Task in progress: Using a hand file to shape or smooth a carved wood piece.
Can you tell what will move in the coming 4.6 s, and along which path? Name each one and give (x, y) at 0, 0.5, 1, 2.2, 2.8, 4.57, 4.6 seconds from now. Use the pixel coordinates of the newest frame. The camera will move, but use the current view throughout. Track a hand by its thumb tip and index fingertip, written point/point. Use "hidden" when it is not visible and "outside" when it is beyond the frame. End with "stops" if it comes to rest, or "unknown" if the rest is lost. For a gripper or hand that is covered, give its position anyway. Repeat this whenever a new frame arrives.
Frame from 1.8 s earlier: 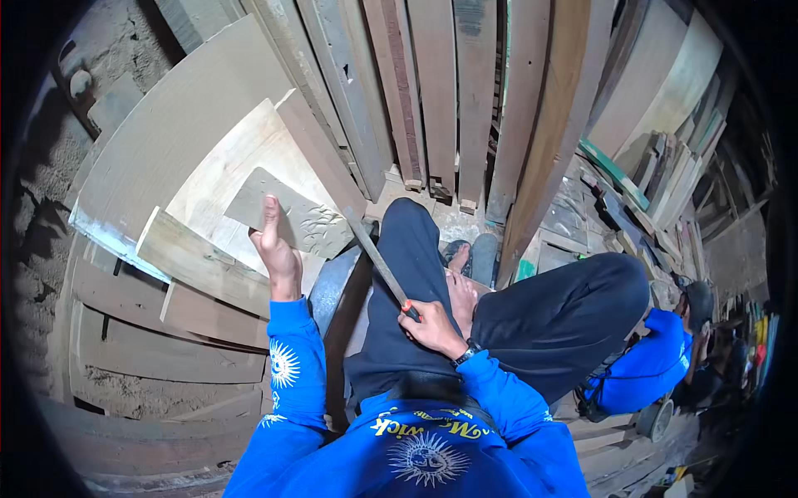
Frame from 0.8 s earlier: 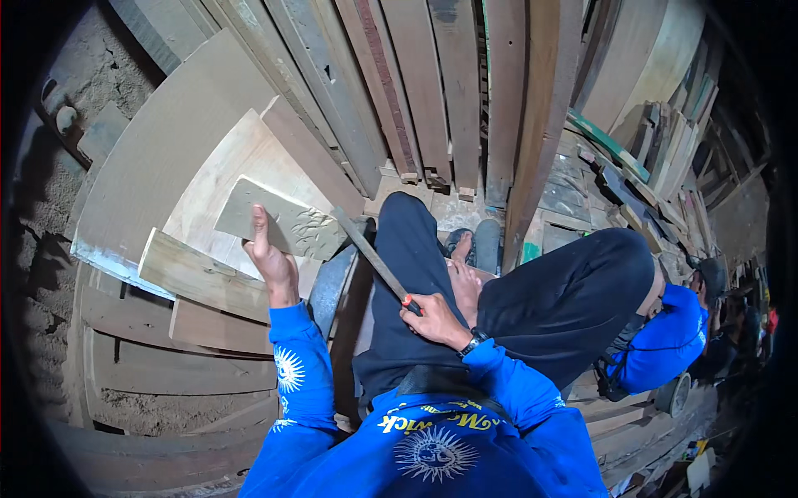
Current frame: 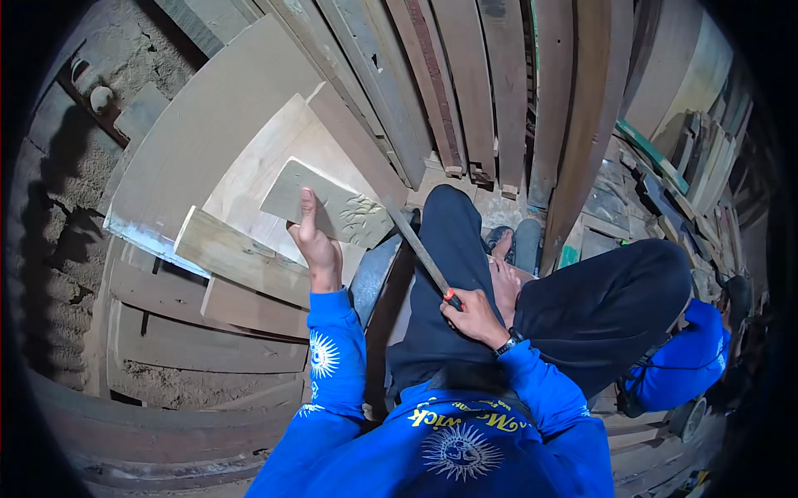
hand file with red and black handle: (426, 259) (426, 260) (425, 260) (423, 261) (419, 259) (412, 243) (413, 245)
right hand: (444, 301)/(449, 302) (443, 303)/(445, 299) (443, 303)/(445, 300) (441, 304)/(444, 301) (440, 304)/(441, 296) (415, 284)/(421, 294) (419, 291)/(424, 301)

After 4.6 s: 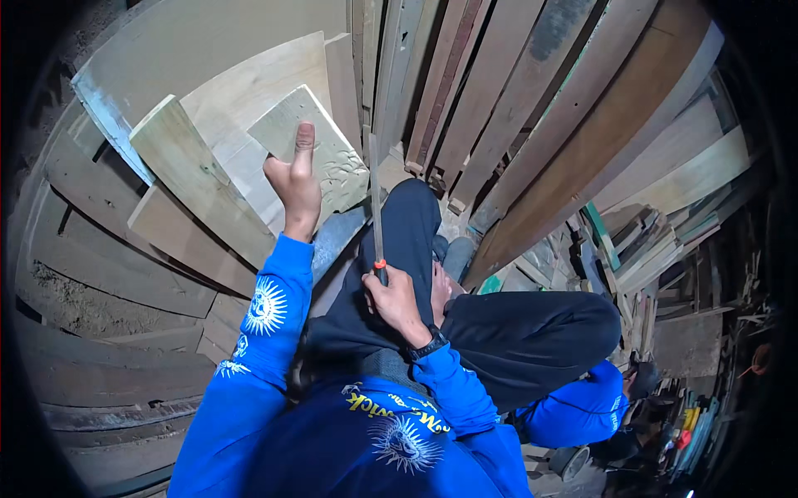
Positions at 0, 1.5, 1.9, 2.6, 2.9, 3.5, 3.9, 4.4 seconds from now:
hand file with red and black handle: (377, 224) (373, 206) (369, 194) (364, 202) (366, 208) (367, 209) (377, 209) (380, 209)
left hand: (310, 122)/(307, 125) (315, 129)/(319, 135) (312, 127)/(315, 130) (290, 120)/(294, 118) (282, 118)/(289, 115) (290, 118)/(297, 116) (287, 122)/(293, 112) (305, 135)/(307, 115)
right hand: (368, 271)/(369, 282) (363, 253)/(365, 270) (359, 234)/(357, 253) (358, 246)/(361, 262) (358, 254)/(362, 270) (363, 258)/(366, 270) (369, 256)/(372, 268) (373, 255)/(375, 268)

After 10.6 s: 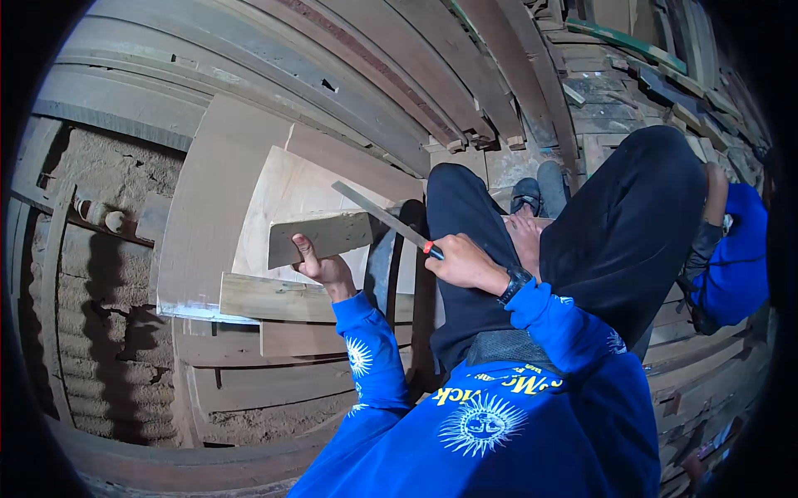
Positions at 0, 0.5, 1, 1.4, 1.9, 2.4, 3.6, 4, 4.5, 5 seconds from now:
carved flat wood piece: (320, 237) (319, 237) (321, 238) (319, 237) (319, 233) (328, 225) (352, 229) (340, 226) (337, 235) (340, 235)
hand file with red and black handle: (398, 225) (397, 226) (401, 227) (393, 228) (379, 244) (376, 250) (387, 265) (375, 262) (367, 274) (369, 276)
left hand: (292, 235)/(293, 218) (291, 235)/(292, 219) (290, 236)/(290, 219) (292, 234)/(289, 218) (283, 230)/(291, 219) (310, 211)/(304, 207) (340, 217)/(333, 212) (325, 212)/(319, 208) (309, 229)/(313, 219) (305, 229)/(309, 221)
right hand: (432, 259)/(443, 259) (430, 260)/(441, 259) (431, 259)/(439, 258) (427, 262)/(436, 259) (420, 275)/(420, 266) (401, 277)/(410, 269) (448, 288)/(452, 287) (460, 328)/(460, 319) (409, 39)/(413, 32) (465, 193)/(461, 175)

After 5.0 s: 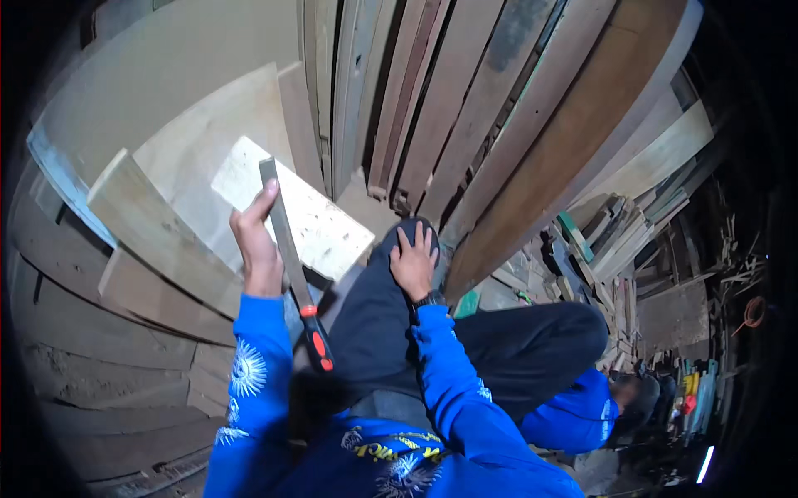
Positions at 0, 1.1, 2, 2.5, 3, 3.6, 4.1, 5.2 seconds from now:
carved flat wood piece: (293, 212) (290, 204) (262, 195) (248, 198) (254, 191) (246, 185) (263, 197) (263, 203)
hand file with red and black handle: (297, 276) (292, 262) (267, 252) (255, 244) (259, 245) (249, 239) (275, 255) (273, 253)
left hand: (264, 175)/(270, 169) (264, 174)/(272, 168) (244, 163)/(255, 157) (238, 171)/(245, 167) (243, 164)/(249, 159) (231, 159)/(234, 154) (256, 170)/(257, 159) (250, 167)/(254, 157)
right hand: (395, 246)/(400, 228) (361, 293)/(364, 286) (327, 289)/(303, 296) (287, 314)/(282, 276) outside outside (556, 452)/(519, 484) outside

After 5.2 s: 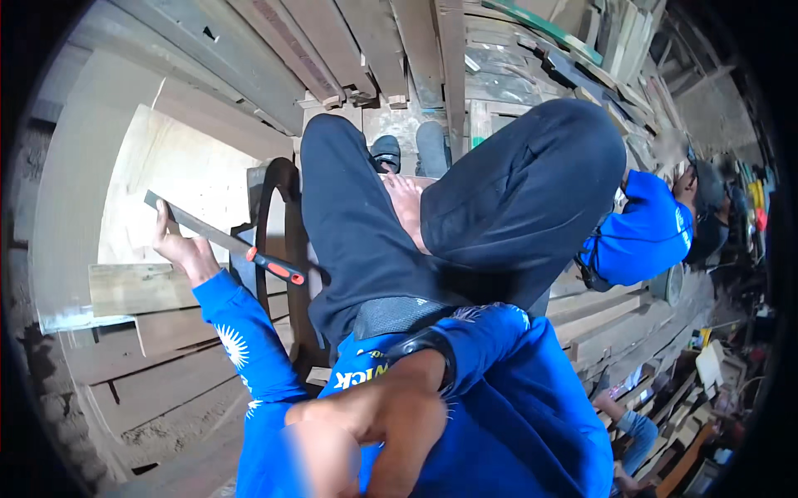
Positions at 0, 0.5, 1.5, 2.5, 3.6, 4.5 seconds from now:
hand file with red and black handle: (224, 240) (228, 240) (231, 240) (232, 240) (238, 238) (240, 233)

